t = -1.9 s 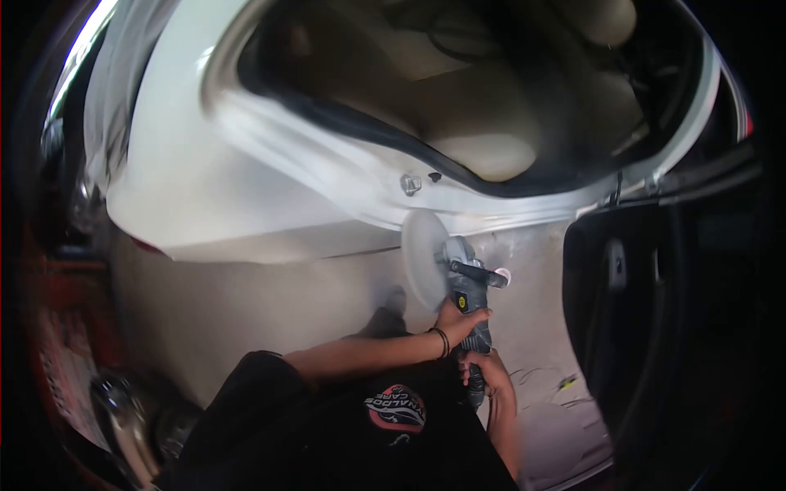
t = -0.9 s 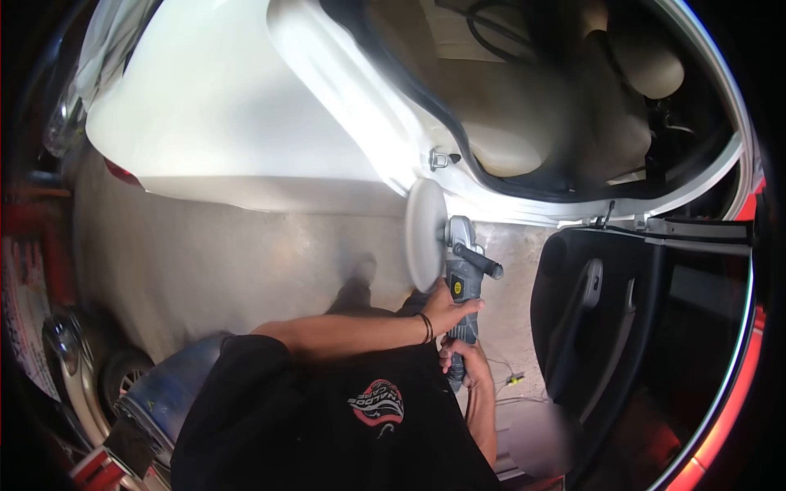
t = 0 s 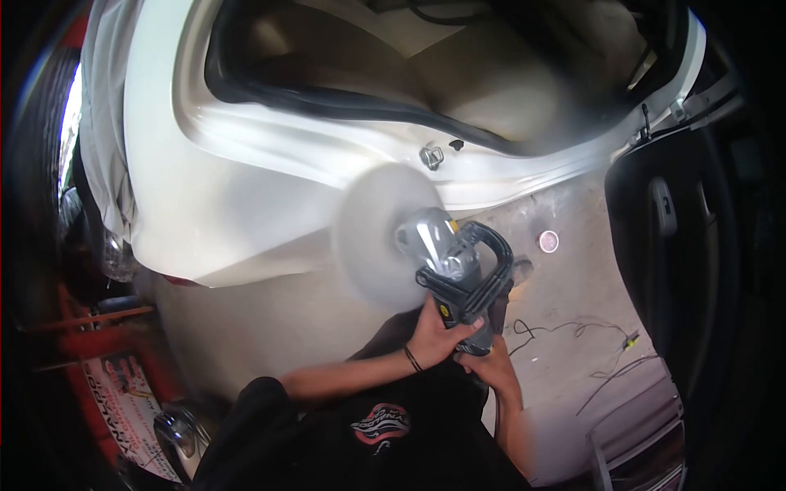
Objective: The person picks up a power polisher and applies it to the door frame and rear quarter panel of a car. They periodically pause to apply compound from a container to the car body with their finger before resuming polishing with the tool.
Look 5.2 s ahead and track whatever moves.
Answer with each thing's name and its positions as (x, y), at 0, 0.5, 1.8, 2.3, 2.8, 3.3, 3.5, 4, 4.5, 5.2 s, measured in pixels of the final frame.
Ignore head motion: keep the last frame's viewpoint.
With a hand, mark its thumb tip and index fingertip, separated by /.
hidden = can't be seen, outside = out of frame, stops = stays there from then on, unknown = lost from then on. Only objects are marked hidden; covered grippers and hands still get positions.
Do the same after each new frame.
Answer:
gray power polisher with white pad: (445, 265) (482, 275) (460, 276) (447, 272) (358, 264) (470, 263) (472, 264) (390, 247) (476, 259) (459, 245)
left hand: (476, 322)/(459, 285) (509, 320)/(493, 297) (509, 314)/(484, 296) (494, 324)/(470, 292) (413, 322)/(389, 284) (501, 313)/(484, 280) (507, 317)/(490, 287) (452, 302)/(423, 267) (510, 301)/(495, 277) (510, 288)/(488, 275)
right hand: (457, 356)/(461, 352) (484, 368)/(483, 363) (513, 367)/(510, 362) (492, 378)/(491, 371) (420, 361)/(421, 348) (489, 362)/(489, 357) (495, 369)/(495, 364) (457, 361)/(461, 355) (496, 355)/(497, 351) (510, 353)/(508, 348)

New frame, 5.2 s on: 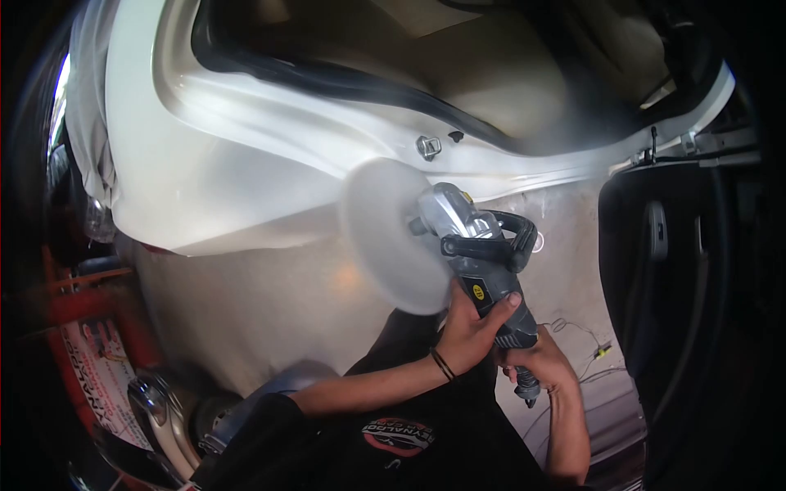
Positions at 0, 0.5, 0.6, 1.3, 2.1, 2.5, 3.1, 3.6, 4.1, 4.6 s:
gray power polisher with white pad: (467, 245) (510, 232) (512, 228) (499, 259) (507, 240) (530, 231) (527, 236) (522, 266) (519, 253) (521, 238)
left hand: (516, 296)/(491, 278) (544, 263)/(523, 244) (548, 259)/(521, 246) (541, 275)/(526, 266) (555, 281)/(527, 277) (558, 336)/(554, 337) (602, 411)/(601, 412) (527, 391)/(526, 392) (568, 265)/(557, 259) (569, 252)/(561, 250)
right hand: (504, 357)/(502, 352) (537, 318)/(536, 316) (542, 312)/(540, 311) (538, 316)/(535, 306) (543, 306)/(542, 304) (554, 289)/(552, 287) (558, 294)/(558, 292) (563, 300)/(556, 287) (562, 295)/(554, 283) (559, 294)/(554, 286)

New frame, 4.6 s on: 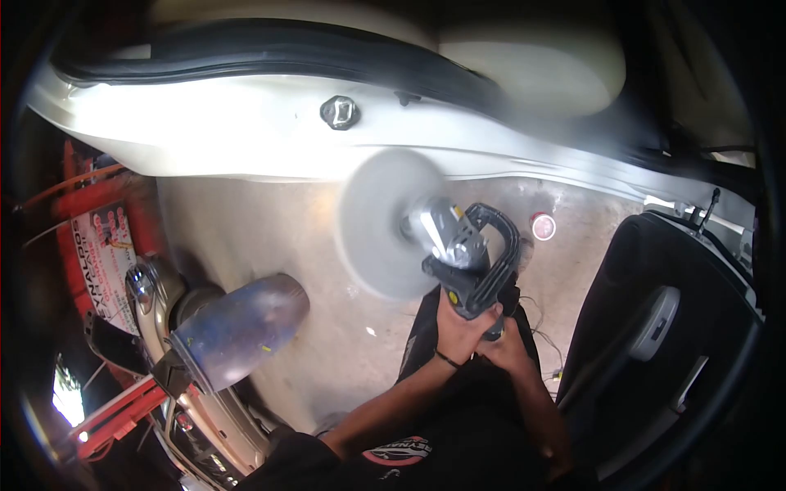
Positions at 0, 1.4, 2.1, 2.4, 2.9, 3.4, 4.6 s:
gray power polisher with white pad: (450, 253) (405, 264) (371, 233) (336, 223) (341, 226) (259, 211) (302, 209)
left hand: (498, 306)/(491, 295) (466, 330)/(436, 303) (440, 326)/(397, 291) (413, 318)/(368, 289) (419, 322)/(373, 283) (348, 324)/(309, 277) (384, 324)/(350, 281)
right hand: (471, 341)/(473, 328) (442, 375)/(450, 374) (404, 377)/(411, 374) (380, 369)/(382, 365) (386, 373)/(393, 367) (340, 376)/(355, 375) (362, 371)/(372, 369)

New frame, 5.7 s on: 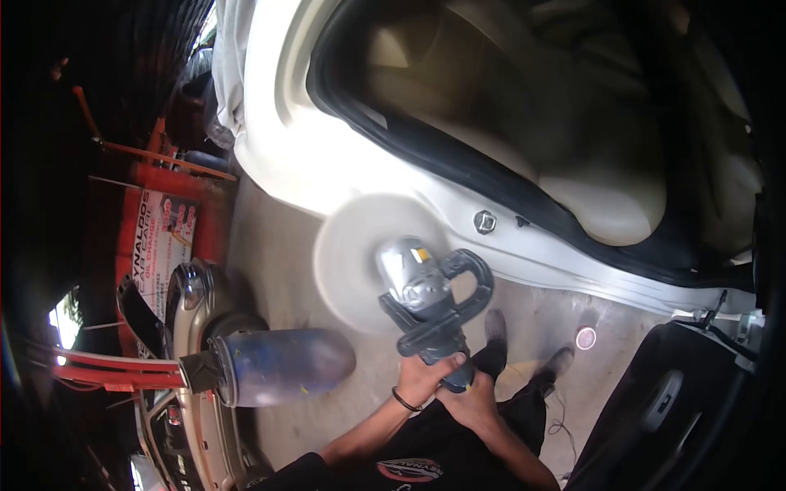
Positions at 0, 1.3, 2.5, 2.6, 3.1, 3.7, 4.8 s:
gray power polisher with white pad: (418, 297) (405, 267) (517, 328) (515, 324) (467, 285) (534, 320) (557, 298)
left hand: (461, 352)/(455, 337) (437, 333)/(431, 308) (531, 381)/(523, 359) (529, 378)/(519, 355) (506, 347)/(499, 333) (554, 367)/(551, 360) (574, 343)/(563, 331)
right hand: (435, 386)/(444, 376) (415, 354)/(423, 340) (494, 405)/(499, 402) (491, 405)/(495, 404) (472, 378)/(478, 371) (518, 399)/(522, 393) (545, 376)/(546, 381)

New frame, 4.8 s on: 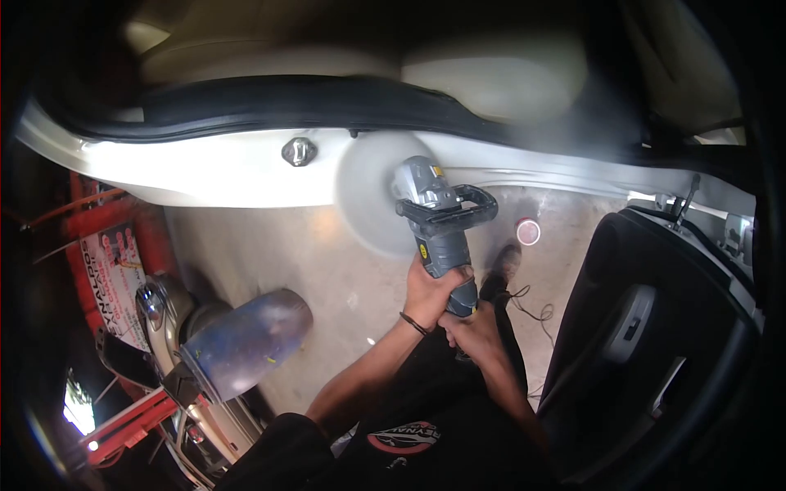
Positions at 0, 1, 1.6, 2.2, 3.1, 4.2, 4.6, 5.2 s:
gray power polisher with white pad: (432, 214) (432, 220) (463, 211) (438, 211) (534, 208) (548, 212) (566, 212) (568, 214)
left hand: (468, 272)/(453, 254) (463, 276)/(446, 255) (485, 260)/(475, 241) (463, 269)/(450, 248) (533, 242)/(532, 233) (550, 244)/(551, 241) (564, 241)/(567, 241) (566, 245)/(566, 241)
right hand: (441, 317)/(447, 322) (436, 316)/(444, 320) (457, 300)/(460, 302) (432, 309)/(438, 317) (501, 264)/(502, 270) (526, 269)/(530, 272) (538, 264)/(547, 268) (539, 263)/(544, 267)

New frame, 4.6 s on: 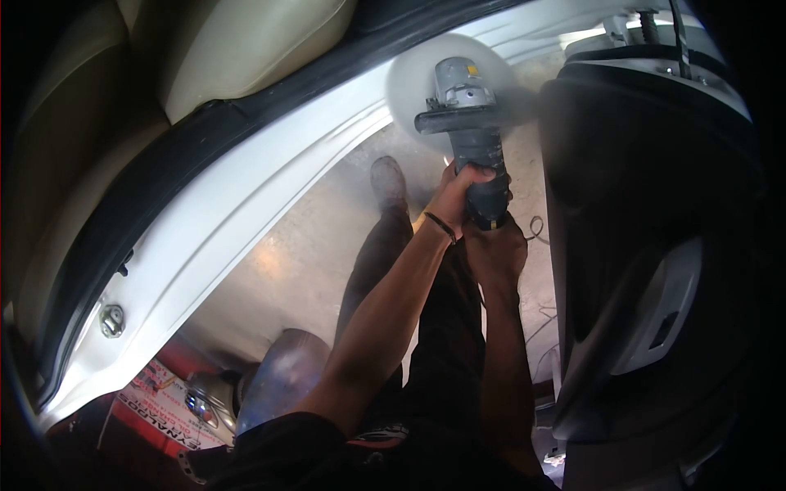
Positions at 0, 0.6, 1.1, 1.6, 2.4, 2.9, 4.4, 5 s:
gray power polisher with white pad: (469, 120) (477, 120) (382, 189) (439, 131) (378, 213) (362, 233) (446, 165) (447, 113)
left hand: (487, 174)/(496, 165) (496, 175)/(496, 162) (429, 241)/(417, 223) (474, 181)/(462, 166) (416, 269)/(413, 255) (398, 285)/(396, 272) (463, 215)/(459, 204) (453, 179)/(448, 165)
right hand: (468, 224)/(488, 217) (470, 221)/(485, 215) (416, 296)/(424, 284) (451, 239)/(457, 246) (400, 322)/(405, 322) (390, 341)/(395, 342) (420, 257)/(422, 263) (393, 219)/(391, 224)

